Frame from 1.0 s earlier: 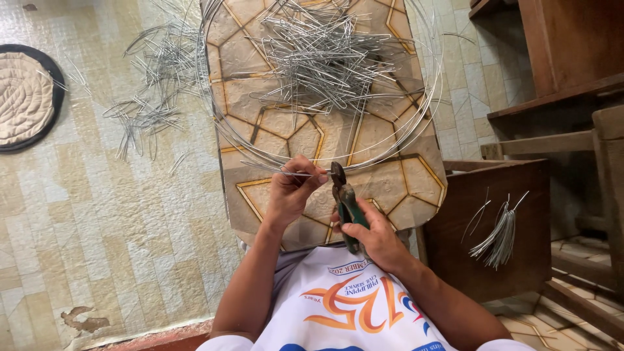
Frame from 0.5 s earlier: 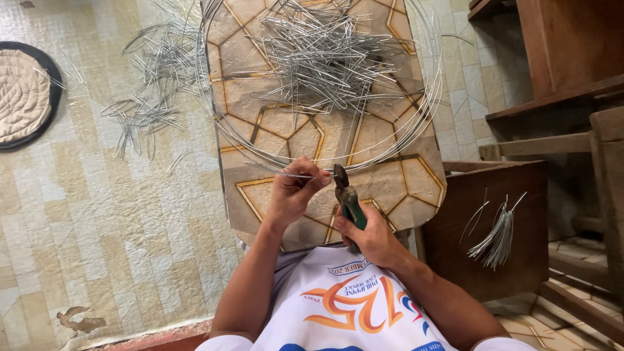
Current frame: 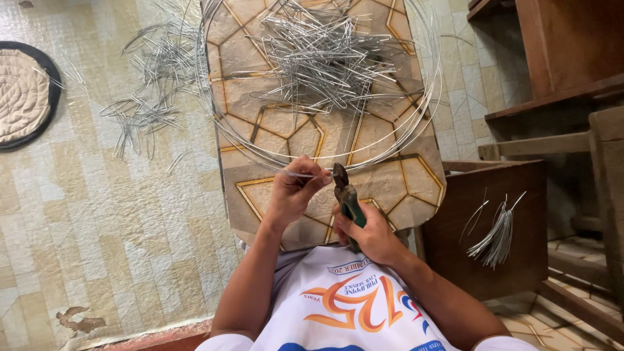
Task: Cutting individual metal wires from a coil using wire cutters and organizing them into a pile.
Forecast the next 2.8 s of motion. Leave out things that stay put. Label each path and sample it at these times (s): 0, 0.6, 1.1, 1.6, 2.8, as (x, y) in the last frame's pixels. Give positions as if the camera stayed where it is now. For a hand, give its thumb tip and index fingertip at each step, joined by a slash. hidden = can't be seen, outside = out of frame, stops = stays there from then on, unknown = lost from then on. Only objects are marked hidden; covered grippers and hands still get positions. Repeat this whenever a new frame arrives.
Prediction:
green-handled wire cutters: (347, 203) (358, 212) (363, 218) stops
small bunch of short cut wires: (302, 175) (294, 171) (305, 174) (303, 173) (317, 166)
left hand: (328, 181)/(319, 180) (322, 175)/(310, 173) (331, 179)/(320, 174) (323, 173)/(315, 170) (324, 165)/(330, 169)
right hand: (334, 219)/(334, 225) (361, 226)/(362, 196) (347, 176)/(346, 173) (345, 178)/(345, 175) (484, 91)/(469, 98)

